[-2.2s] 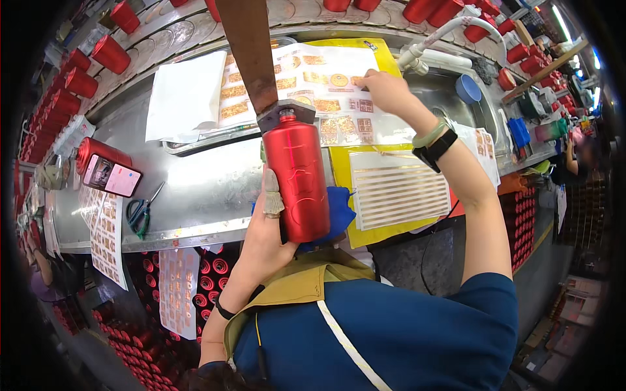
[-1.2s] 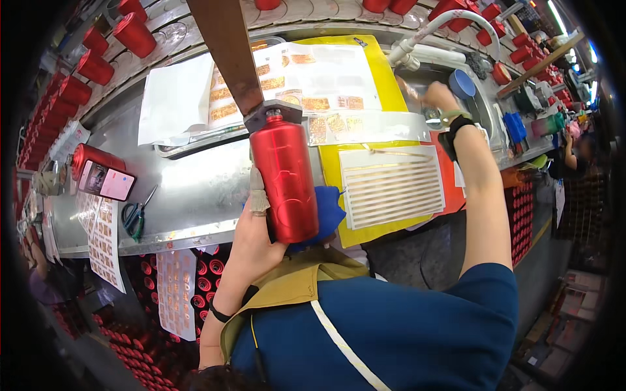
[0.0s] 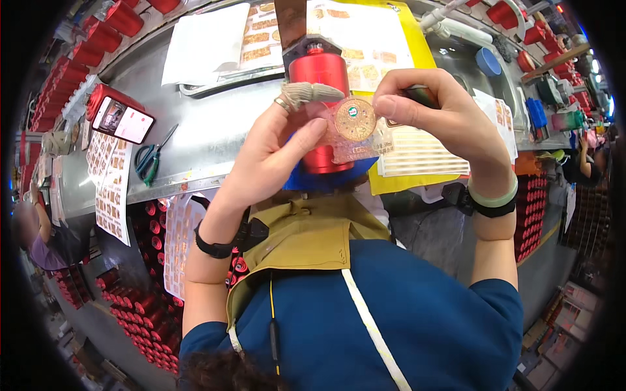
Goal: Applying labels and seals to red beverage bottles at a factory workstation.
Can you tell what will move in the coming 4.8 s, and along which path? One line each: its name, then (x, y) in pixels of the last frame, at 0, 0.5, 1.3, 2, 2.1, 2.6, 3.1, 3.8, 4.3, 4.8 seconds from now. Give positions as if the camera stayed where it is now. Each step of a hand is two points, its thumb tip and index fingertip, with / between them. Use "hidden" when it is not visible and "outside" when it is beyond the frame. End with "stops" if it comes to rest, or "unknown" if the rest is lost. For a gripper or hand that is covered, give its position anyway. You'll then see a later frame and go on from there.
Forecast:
gold decal label with round emblem: (354, 119) (327, 143) (331, 143) (331, 143) (331, 143) (332, 142) (332, 142) (329, 140) (344, 123) (321, 141)
dark green squeegee: (421, 96) (386, 135) (388, 134) (384, 133) (384, 133) (386, 133) (390, 128) (378, 142) (377, 145) (382, 131)
left hand: (323, 126)/(333, 96) (295, 143)/(290, 116) (303, 141)/(294, 113) (302, 139)/(294, 114) (301, 139)/(293, 113) (301, 139)/(294, 115) (304, 140)/(295, 115) (282, 145)/(263, 114) (339, 187)/(308, 129) (334, 162)/(300, 102)
right hand: (377, 107)/(375, 109) (352, 141)/(361, 138) (356, 136)/(364, 136) (356, 134)/(362, 134) (356, 134)/(362, 134) (356, 134)/(362, 134) (362, 129)/(370, 120) (344, 173)/(357, 106) (332, 174)/(358, 94) (371, 134)/(378, 104)

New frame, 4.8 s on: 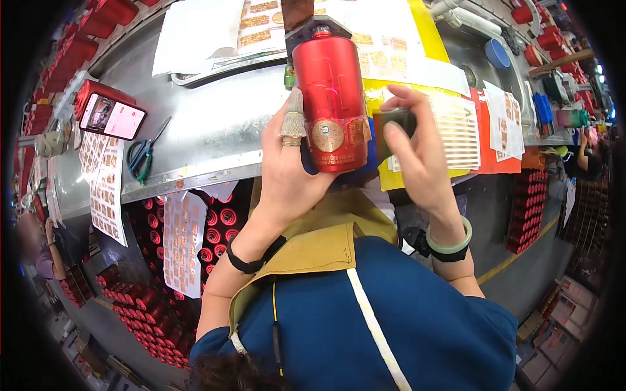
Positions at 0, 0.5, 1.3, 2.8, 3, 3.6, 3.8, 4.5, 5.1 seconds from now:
dark green squeegee: (396, 125) (374, 113) (394, 138) (390, 136) (389, 136) (390, 134) (399, 123) (366, 100) (402, 131)
left hand: (342, 157)/(305, 91) (336, 156)/(294, 89) (341, 170)/(307, 94) unknown
right hand: (384, 128)/(391, 95) (380, 112)/(381, 84) (359, 138)/(370, 139) (359, 126)/(364, 137) (359, 128)/(365, 138) (359, 128)/(365, 134) (377, 122)/(383, 111) (382, 106)/(368, 92) (382, 108)/(375, 94)

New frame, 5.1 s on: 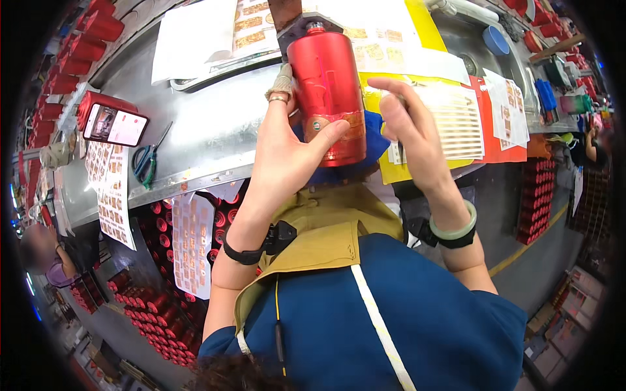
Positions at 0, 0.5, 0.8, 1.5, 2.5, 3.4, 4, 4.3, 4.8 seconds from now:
dark green squeegee: (399, 122) (386, 143) (385, 142) (384, 141) (384, 142) (384, 140) stops
left hand: (346, 122)/(308, 75) (345, 133)/(310, 75) (341, 133)/(312, 83) (342, 131)/(316, 87) (343, 131)/(313, 85) (341, 136)/(310, 81) (341, 137)/(311, 79) (340, 136)/(310, 81) (345, 137)/(314, 92)
right hand: (376, 100)/(370, 87) (350, 145)/(359, 108) (346, 148)/(357, 109) (346, 148)/(359, 109) (353, 150)/(356, 109) (345, 149)/(357, 112) stops

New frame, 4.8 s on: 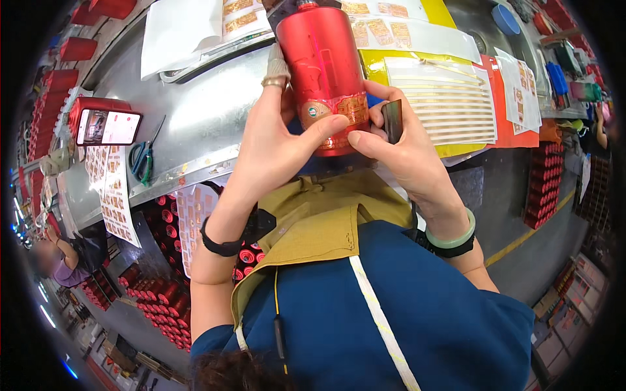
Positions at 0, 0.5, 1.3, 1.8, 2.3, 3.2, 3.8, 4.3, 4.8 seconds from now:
dark green squeegee: (393, 120) (397, 119) (399, 73) (348, 104) (334, 128) (356, 74) (415, 83) (400, 97) (407, 100)
left hand: (347, 123)/(312, 73) (334, 151)/(355, 144) (333, 125)/(276, 62) (323, 91)/(300, 57) (339, 138)/(298, 70) (328, 145)/(292, 77) (340, 136)/(366, 97) (335, 139)/(298, 81) (334, 143)/(291, 80)
right hand: (349, 137)/(362, 93) (374, 108)/(361, 92) (400, 77)/(405, 45) (385, 109)/(372, 102) (371, 143)/(353, 139) (374, 74)/(358, 65) (415, 74)/(429, 47) (398, 90)/(403, 73) (398, 94)/(409, 69)

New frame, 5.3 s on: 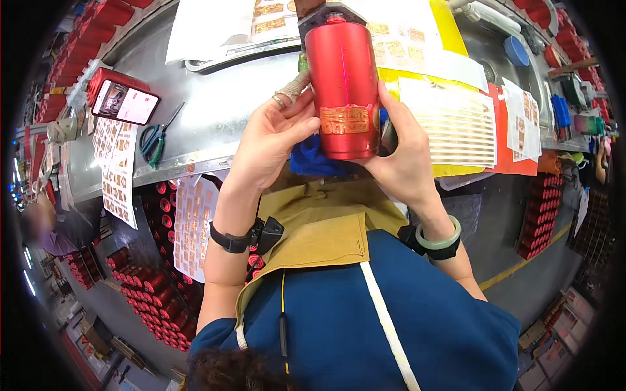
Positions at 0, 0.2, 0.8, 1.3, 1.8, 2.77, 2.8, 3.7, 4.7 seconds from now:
dark green squeegee: (387, 137) (387, 135) (387, 136) (382, 127) (390, 127) (398, 113) (398, 113) (400, 110) (401, 116)
left hand: (319, 121)/(311, 78) (313, 120)/(307, 81) (326, 123)/(301, 78) (316, 122)/(313, 89) (338, 126)/(325, 79) (306, 111)/(303, 87) (308, 111)/(304, 87) (324, 121)/(311, 90) (319, 119)/(310, 100)
right hand: (349, 148)/(378, 82) (352, 148)/(376, 83) (350, 147)/(378, 82) (342, 163)/(378, 73) (352, 158)/(377, 76) (364, 117)/(372, 77) (363, 116)/(371, 76) (363, 118)/(372, 78) (364, 127)/(372, 80)

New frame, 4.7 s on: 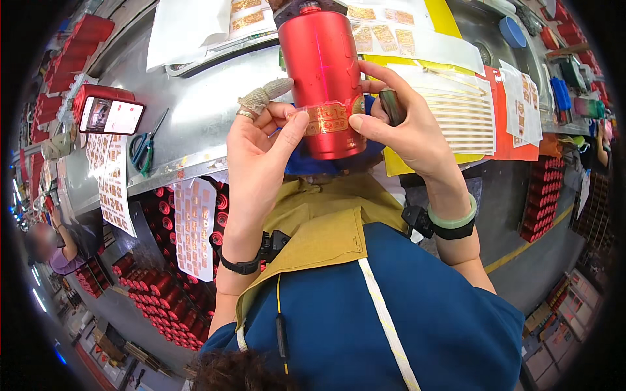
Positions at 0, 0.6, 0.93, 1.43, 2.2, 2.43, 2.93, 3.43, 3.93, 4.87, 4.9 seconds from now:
dark green squeegee: (391, 107) (389, 103) (386, 104) (388, 104) (393, 102) (394, 102) (404, 102) (384, 98) stops
left hand: (302, 116)/(292, 97) (303, 116)/(290, 88) (305, 116)/(289, 82) (303, 107)/(300, 81) (354, 165)/(329, 108) (352, 158)/(333, 105) (339, 149)/(306, 98) (339, 150)/(301, 98) (337, 135)/(299, 75) stops
right hand: (351, 122)/(358, 69) (342, 116)/(356, 68) (337, 114)/(356, 68) (343, 112)/(362, 65) (353, 109)/(365, 67) (355, 108)/(367, 67) (368, 95)/(372, 67) (335, 126)/(356, 57) stops

